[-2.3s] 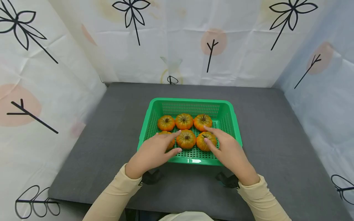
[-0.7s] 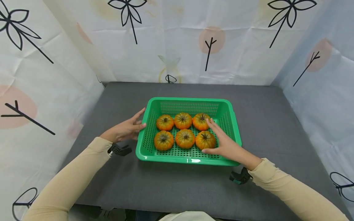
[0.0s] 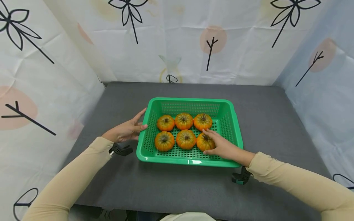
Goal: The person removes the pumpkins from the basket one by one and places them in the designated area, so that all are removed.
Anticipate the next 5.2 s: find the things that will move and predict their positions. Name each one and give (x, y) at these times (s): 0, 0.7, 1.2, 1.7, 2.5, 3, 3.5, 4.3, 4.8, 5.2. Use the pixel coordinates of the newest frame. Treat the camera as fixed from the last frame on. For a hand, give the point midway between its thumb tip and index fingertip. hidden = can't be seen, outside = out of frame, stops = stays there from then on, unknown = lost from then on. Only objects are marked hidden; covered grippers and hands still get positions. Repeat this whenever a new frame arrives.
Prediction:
small orange pumpkin: (206, 142) (206, 148) (212, 139) (227, 119) (249, 105) (251, 112) (247, 117) stops
right hand: (202, 141) (202, 149) (207, 140) (223, 119) (246, 104) (248, 110) (246, 115) (245, 117) unknown

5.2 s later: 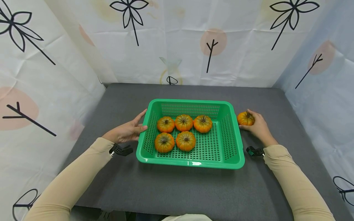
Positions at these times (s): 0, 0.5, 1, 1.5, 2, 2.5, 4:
right hand: (244, 117) (252, 108) (257, 93) (231, 100) (198, 116) (183, 133) (182, 144)

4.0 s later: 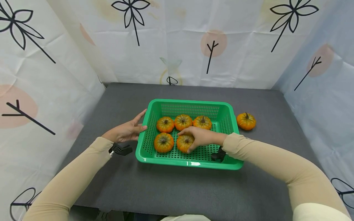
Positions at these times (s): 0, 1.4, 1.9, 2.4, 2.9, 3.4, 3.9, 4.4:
small orange pumpkin: (186, 143) (225, 103) (258, 93) (276, 99) (276, 113) (269, 123) (268, 124) (267, 126)
right hand: (181, 144) (221, 101) (258, 89) (277, 95) (276, 106) (269, 116) unknown

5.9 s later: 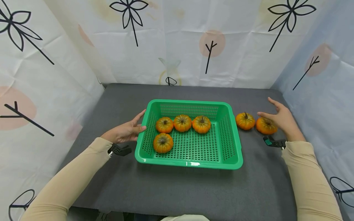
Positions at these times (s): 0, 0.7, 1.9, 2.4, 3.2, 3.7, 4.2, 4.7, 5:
small orange pumpkin: (163, 143) (163, 143) (163, 143) (163, 144) (167, 143) (173, 135) (191, 121) (214, 105) (231, 102)
right hand: (264, 103) (233, 88) (164, 136) (160, 144) (163, 144) (170, 136) (188, 121) (211, 105) (229, 101)

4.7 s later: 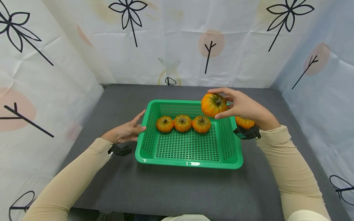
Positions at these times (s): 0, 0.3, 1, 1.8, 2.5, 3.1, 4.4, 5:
small orange pumpkin: (214, 105) (231, 101) (276, 100) (293, 117) (289, 127) stops
right hand: (211, 105) (229, 100) (275, 96) (295, 112) (291, 123) (290, 122) (290, 102) (257, 89)

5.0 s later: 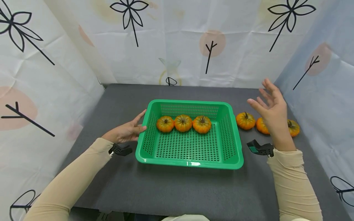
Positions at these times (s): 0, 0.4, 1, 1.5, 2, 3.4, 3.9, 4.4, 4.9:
small orange pumpkin: (202, 125) (202, 125) (202, 125) (201, 126) (201, 127) (226, 101) (247, 102) (258, 114) (252, 133)
right hand: (258, 89) (225, 96) (199, 114) (196, 123) (196, 128) (221, 100) (244, 100) (257, 113) (249, 131)

